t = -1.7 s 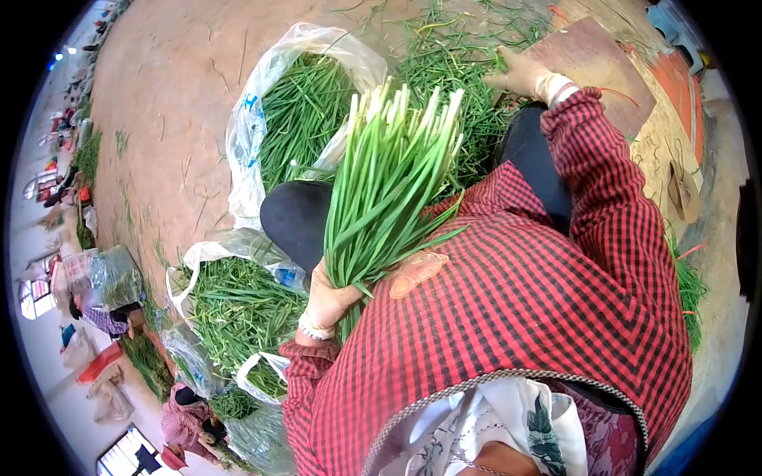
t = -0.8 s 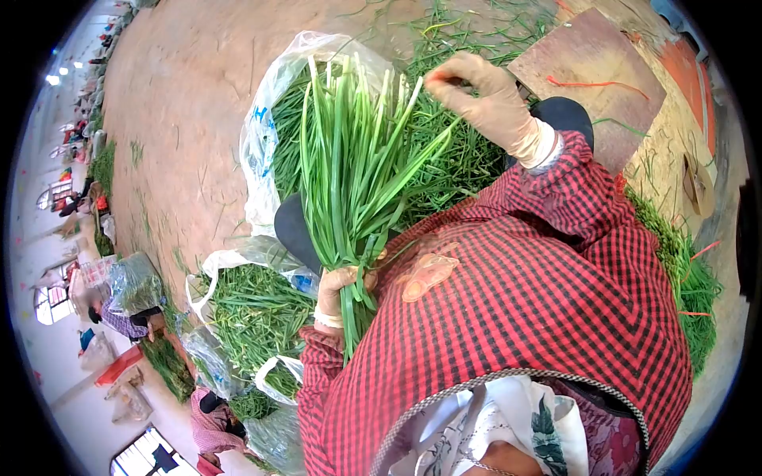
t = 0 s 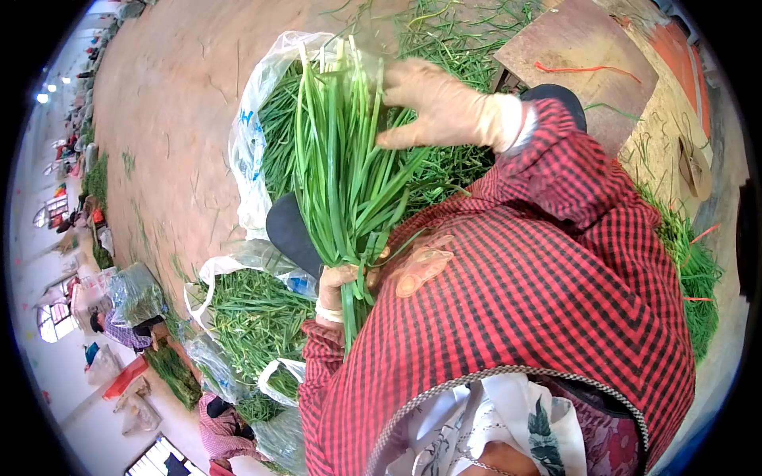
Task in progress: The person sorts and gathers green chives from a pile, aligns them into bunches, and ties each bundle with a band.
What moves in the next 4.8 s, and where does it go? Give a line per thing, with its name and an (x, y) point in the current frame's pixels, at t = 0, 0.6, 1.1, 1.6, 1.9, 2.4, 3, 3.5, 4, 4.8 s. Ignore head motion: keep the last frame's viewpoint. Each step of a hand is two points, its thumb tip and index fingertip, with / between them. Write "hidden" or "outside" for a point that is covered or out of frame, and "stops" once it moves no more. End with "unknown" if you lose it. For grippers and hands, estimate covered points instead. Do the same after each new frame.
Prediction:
bunch of green chives: (345, 167) (326, 179) (325, 144) (384, 58) (418, 74) (352, 190) (347, 206) (361, 221) (306, 198) (376, 162)
left hand: (350, 274)/(371, 243) (339, 275)/(352, 241) (353, 252)/(350, 209) (433, 171)/(441, 137) (288, 156)/(320, 84) (305, 150)/(308, 107) (282, 181)/(279, 109) (341, 149)/(327, 87) (217, 131)/(211, 105) (323, 125)/(325, 76)
right hand: (383, 132)/(376, 96) (453, 56)/(461, 36) (399, 127)/(383, 146) (407, 24)/(350, 52) (405, 69)/(371, 55) (378, 204)/(356, 109) (326, 146)/(337, 141) (238, 184)/(198, 114) (311, 204)/(270, 117) (378, 150)/(349, 136)

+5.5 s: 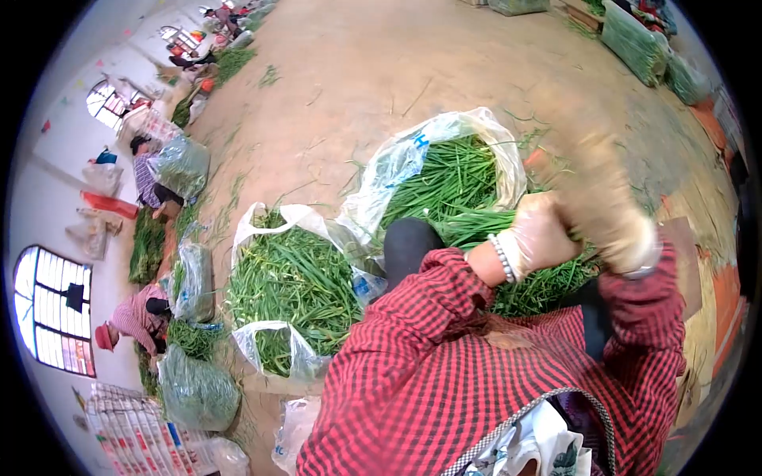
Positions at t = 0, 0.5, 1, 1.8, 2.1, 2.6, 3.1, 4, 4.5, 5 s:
bunch of green chives: (482, 226) (557, 226) (597, 255) (696, 355) (656, 313) (651, 314) (657, 283) stops
bunch of green chives: hidden hidden hidden hidden hidden hidden (449, 160) (453, 171) (447, 166) (463, 184)
left hand: (579, 236)/(588, 194) (595, 158)/(564, 107) (565, 176)/(569, 162) (468, 177)/(471, 168) (454, 183)/(458, 176) (443, 189)/(443, 187) (482, 168)/(470, 138) (476, 184)/(474, 162) (453, 164)/(454, 156) (459, 195)/(460, 158)
right hand: (552, 152)/(563, 91) (551, 231)/(548, 190) (648, 221)/(626, 192) unknown

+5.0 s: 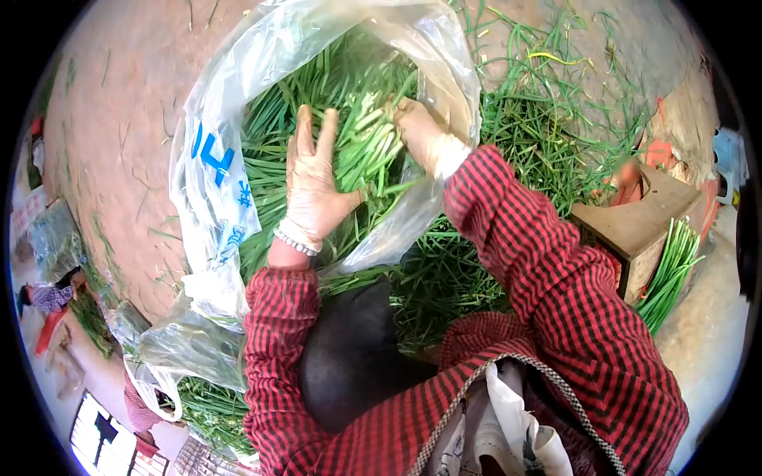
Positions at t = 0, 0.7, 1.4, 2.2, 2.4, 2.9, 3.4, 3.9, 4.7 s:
bunch of green chives: (355, 155) (303, 209) hidden (645, 157) (597, 131) (599, 121) (604, 118) (603, 161) (542, 394)
left hand: (356, 185)/(331, 112) (329, 249)/(299, 206) outside (643, 157)/(658, 155) (616, 141)/(628, 137) (644, 130)/(651, 131) (660, 236)/(659, 207) (588, 185)/(618, 194) (514, 414)/(515, 386)
right hand: (374, 111)/(367, 104) (314, 291)/(287, 170) unknown

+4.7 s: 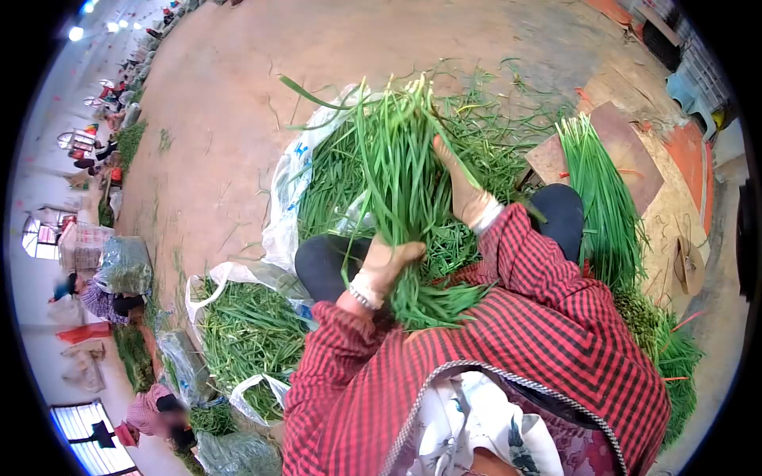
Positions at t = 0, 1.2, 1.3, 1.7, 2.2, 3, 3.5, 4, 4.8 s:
bunch of green chives: (402, 190) (380, 259) (371, 252) (377, 233) (395, 240) (399, 259) (406, 274) (402, 258) (389, 265)
left hand: (420, 247)/(419, 229) (368, 343)/(381, 339) (365, 335)/(380, 327) (395, 318)/(392, 288) (393, 316)/(397, 293) (389, 335)/(390, 301) (393, 336)/(399, 306) (385, 330)/(388, 296) (358, 311)/(351, 274)
right hand: (438, 143)/(416, 148) (534, 96)/(535, 94) (501, 135)/(504, 118) (414, 211)/(423, 191) (447, 165)/(449, 159) (447, 167)/(442, 157) (425, 238)/(407, 208) (489, 146)/(492, 138) (482, 183)/(488, 165)

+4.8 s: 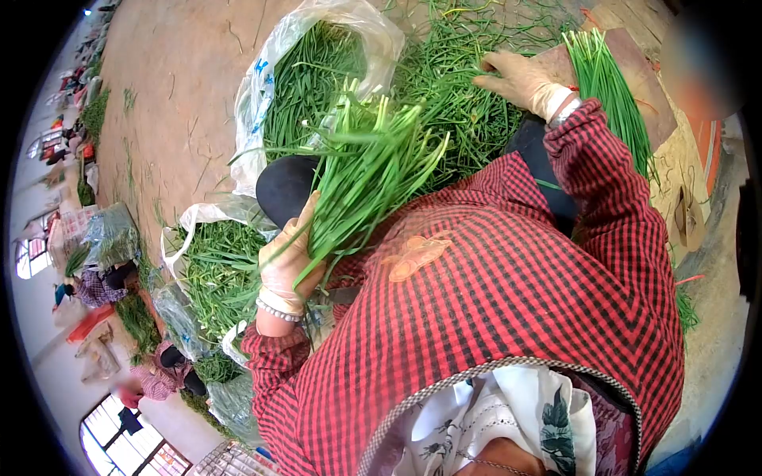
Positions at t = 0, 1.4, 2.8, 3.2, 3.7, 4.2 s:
bunch of green chives: (363, 184) (372, 199) (398, 206) (379, 196) (383, 187) (387, 185)
left hand: (331, 243)/(318, 199) (329, 256)/(324, 205) (332, 256)/(344, 213) (336, 248)/(322, 204) (340, 243)/(328, 197) (340, 238)/(330, 193)
right hand: (476, 85)/(484, 66) (460, 124)/(455, 120) (444, 148)/(453, 146) (472, 103)/(468, 77) (450, 80)/(449, 78) (487, 52)/(487, 53)

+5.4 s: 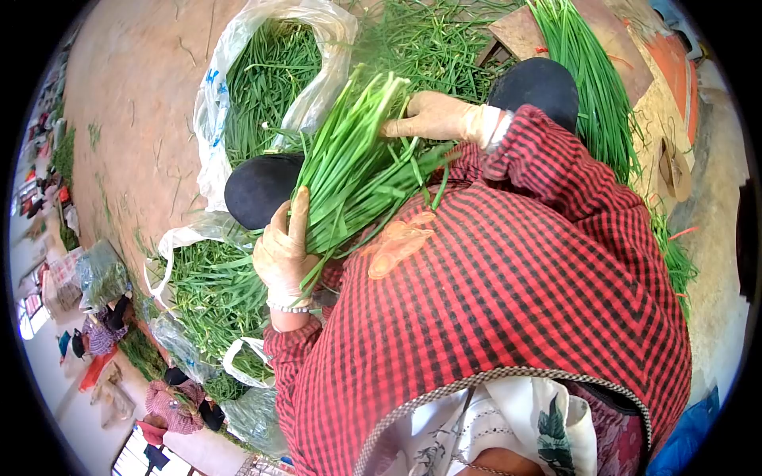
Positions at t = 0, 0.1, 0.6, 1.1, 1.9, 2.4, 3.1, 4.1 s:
bunch of green chives: (354, 173) (353, 177) (353, 165) (335, 165) (345, 166) (359, 165) (308, 164) (336, 156)
left hand: (309, 239)/(302, 187) (310, 240)/(304, 189) (323, 229)/(295, 180) (310, 223)/(277, 186) (339, 262)/(333, 226) (342, 254)/(320, 208) (310, 244)/(329, 241) (338, 255)/(354, 242)
right hand: (379, 132)/(413, 129) (374, 134)/(391, 133) (389, 104)/(387, 110) (497, 29)/(485, 16) (468, 37)/(464, 22) (431, 73)/(436, 65) (439, 71)/(431, 67) (374, 75)/(379, 48)

